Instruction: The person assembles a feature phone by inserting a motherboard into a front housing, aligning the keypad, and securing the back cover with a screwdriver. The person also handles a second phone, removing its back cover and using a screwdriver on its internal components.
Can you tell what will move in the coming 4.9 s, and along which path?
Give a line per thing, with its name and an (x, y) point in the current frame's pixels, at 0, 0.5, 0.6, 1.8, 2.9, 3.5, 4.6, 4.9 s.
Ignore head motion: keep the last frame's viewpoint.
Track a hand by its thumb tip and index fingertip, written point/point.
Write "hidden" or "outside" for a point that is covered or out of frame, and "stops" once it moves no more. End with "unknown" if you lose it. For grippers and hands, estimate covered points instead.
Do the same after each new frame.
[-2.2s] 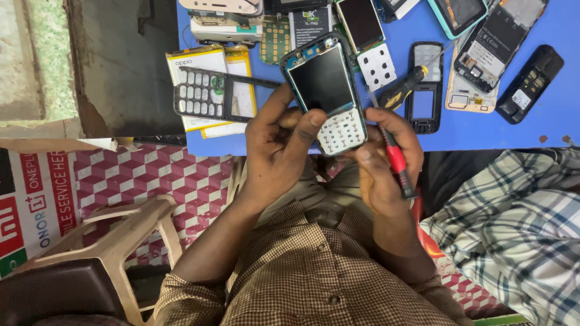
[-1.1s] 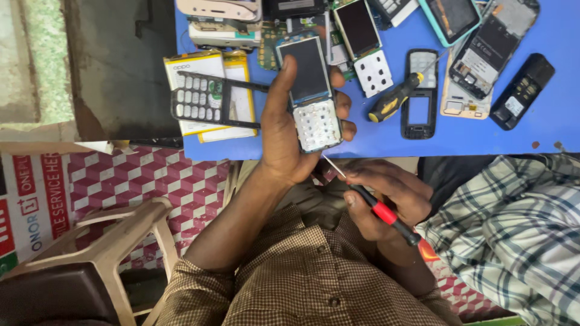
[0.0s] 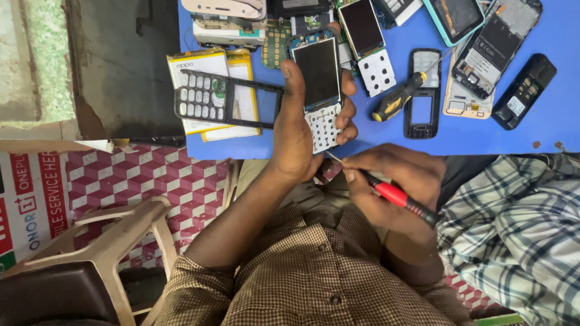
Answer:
black feature phone body: (318, 91) (324, 91) (322, 88) (319, 88) (316, 88) (309, 86) (317, 90) (328, 99)
red and black screwdriver: (389, 192) (386, 197) (385, 193) (384, 191) (379, 192) (374, 197) (437, 178) (397, 158)
left hand: (279, 65)/(339, 52) (289, 73)/(349, 81) (292, 74)/(349, 81) (287, 69)/(334, 39) (280, 66)/(332, 40) (269, 59)/(325, 34) (277, 65)/(336, 46) (284, 80)/(350, 48)
right hand: (350, 167)/(350, 158) (348, 168)/(348, 158) (348, 168)/(348, 159) (348, 166)/(345, 156) (341, 164)/(341, 158) (339, 167)/(340, 158) (414, 173)/(395, 147) (349, 148)/(372, 138)

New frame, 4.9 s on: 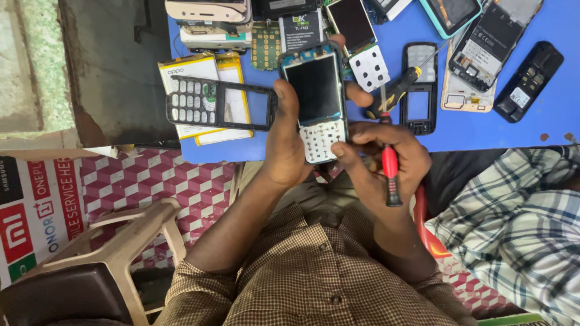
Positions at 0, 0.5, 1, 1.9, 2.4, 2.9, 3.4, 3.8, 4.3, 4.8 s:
black feature phone body: (315, 101) (329, 102) (347, 122) (320, 102) (277, 103) (293, 114) (285, 112) (270, 129) (207, 171) (215, 164)
red and black screwdriver: (389, 158) (402, 154) (398, 157) (391, 158) (388, 187) (400, 43) (350, 42) (345, 67) (339, 99) (339, 99)
black front housing with keypad: (220, 103) (220, 103) (220, 103) (220, 103) (220, 103) (220, 103) (220, 103) (220, 103) (225, 103) (287, 75)
left hand: (267, 85)/(334, 49) (323, 103)/(344, 88) (344, 149)/(363, 98) (292, 87)/(330, 64) (222, 79)/(285, 36) (268, 99)/(321, 51) (233, 88)/(310, 52) (212, 115)/(297, 71) (139, 165)/(214, 112) (148, 154)/(220, 102)
right hand: (340, 149)/(363, 138) (348, 141)/(379, 143) (357, 143)/(378, 146) (341, 145)/(365, 138) (367, 140)/(373, 127) (388, 57)/(415, 45) (353, 61)/(374, 46) (313, 94)/(316, 66) (260, 139)/(248, 91) (337, 78)/(327, 65)

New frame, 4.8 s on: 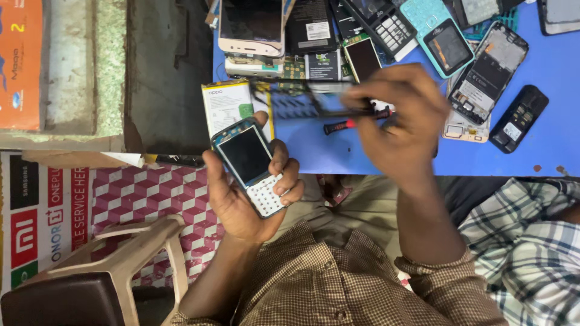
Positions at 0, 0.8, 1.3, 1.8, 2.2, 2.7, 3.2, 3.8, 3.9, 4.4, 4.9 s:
black feature phone body: (251, 168) (323, 181) (331, 186) (337, 189) (336, 192) (351, 197) (351, 198) (347, 204) (346, 204) (348, 211) (345, 210)
black front housing with keypad: (313, 100) (323, 182) (331, 188) (337, 191) (336, 193) (352, 201) (349, 202) (345, 207) (344, 208) (345, 216) (343, 214)
left hand: (198, 155)/(261, 116) (291, 149)/(347, 169) (308, 155)/(352, 177) (317, 167)/(362, 184) (319, 165)/(364, 187) (366, 213)/(366, 169) (362, 213)/(355, 179) (358, 217)/(350, 187) (357, 218)/(347, 188) (364, 223)/(349, 196) (352, 213)/(341, 194)
right hand: (357, 102)/(352, 91) (362, 159)/(338, 146) (347, 192)/(346, 159) (346, 193)/(358, 156) (346, 193)/(353, 159) (366, 191)/(370, 168) (369, 207)/(379, 185) (371, 218)/(381, 194) (368, 217)/(376, 190) (370, 217)/(370, 190) (360, 215)/(361, 187)

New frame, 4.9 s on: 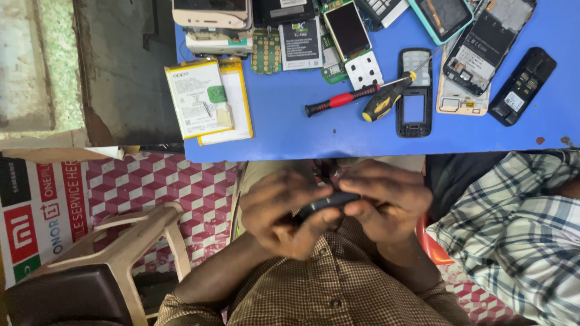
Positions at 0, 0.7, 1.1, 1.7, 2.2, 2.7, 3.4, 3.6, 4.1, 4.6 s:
black feature phone body: (328, 204) (302, 172) (321, 153) (291, 139) (294, 151) (237, 133) (223, 97) (224, 102) (233, 99) (290, 103)
red and black screwdriver: (343, 100) (343, 100) (343, 100) (343, 100) (343, 100) (343, 100) (343, 100) (346, 99) (410, 85) (462, 94)
black front housing with keypad: (328, 206) (303, 175) (322, 155) (291, 139) (293, 153) hidden hidden hidden hidden hidden
yellow and black screwdriver: (386, 98) (386, 98) (386, 98) (386, 98) (386, 98) (386, 98) (386, 98) (389, 92) (397, 78) (405, 68)
left hand: (334, 208)/(322, 187) (285, 163)/(278, 144) (311, 186)/(307, 164) (300, 187)/(289, 156) (297, 195)/(275, 129) (199, 138)/(265, 106) (185, 108)/(249, 79) (168, 112)/(236, 72) (181, 102)/(251, 74) (267, 85)/(280, 58)
right hand: (345, 208)/(347, 177) (330, 179)/(331, 165) (350, 163)/(350, 150) (334, 179)/(334, 155) (324, 189)/(336, 172) (318, 193)/(323, 192) (356, 133)/(368, 101) (362, 107)/(358, 88) (402, 88)/(414, 74) (430, 112)/(539, 96)

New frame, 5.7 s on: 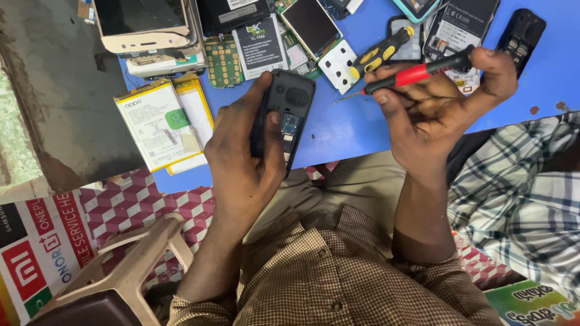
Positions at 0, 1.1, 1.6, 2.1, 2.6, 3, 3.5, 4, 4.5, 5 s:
black feature phone body: (284, 122) (298, 130) (298, 127) (297, 127) (285, 133) (285, 133) (294, 149) (290, 146) stops
red and black screwdriver: (411, 75) (449, 70) (444, 76) (446, 82) (451, 84) (454, 79) (416, 87) (401, 92) (400, 90) (395, 94)
left hand: (271, 116)/(264, 76) (308, 152)/(304, 87) (297, 156)/(323, 90) (297, 152)/(323, 93) (310, 165)/(285, 108) (294, 165)/(270, 107) (287, 180)/(306, 130) (285, 175)/(305, 126) stops
right hand: (380, 85)/(468, 59) (409, 87)/(513, 65) (407, 95)/(514, 73) (409, 101)/(519, 80) (414, 103)/(525, 86) (417, 97)/(531, 76) (382, 107)/(477, 74) (376, 112)/(457, 73) (372, 107)/(454, 69) (369, 111)/(449, 73)

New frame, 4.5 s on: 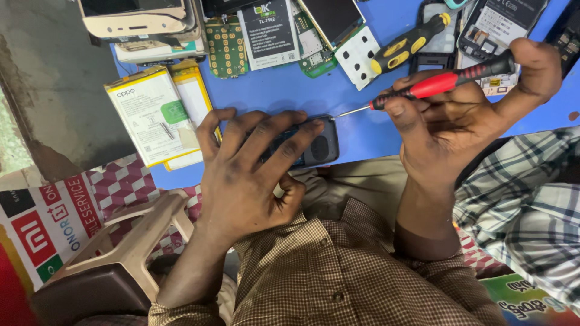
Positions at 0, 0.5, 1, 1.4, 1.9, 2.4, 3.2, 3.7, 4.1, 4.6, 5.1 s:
red and black screwdriver: (431, 86) (424, 89) (419, 93) (414, 96) (445, 89) (449, 99) (423, 103) (390, 128) (369, 137) (376, 135) (358, 141)
left hand: (289, 174)/(315, 123) (293, 174)/(317, 123) (300, 178)/(326, 123) (303, 177)/(325, 122) (311, 177)/(334, 116) (303, 175)/(319, 128) (304, 176)/(315, 128) (305, 178)/(316, 129) (306, 179)/(316, 128) (306, 181)/(314, 129) (304, 180)/(308, 129)
right hand: (393, 100)/(507, 66) (389, 104)/(497, 69) (385, 104)/(495, 67) (381, 107)/(489, 72) (407, 102)/(541, 72) (412, 109)/(556, 89) (388, 116)/(509, 89) (374, 135)/(457, 114) (358, 150)/(409, 144) (373, 143)/(424, 123) (368, 161)/(385, 141)

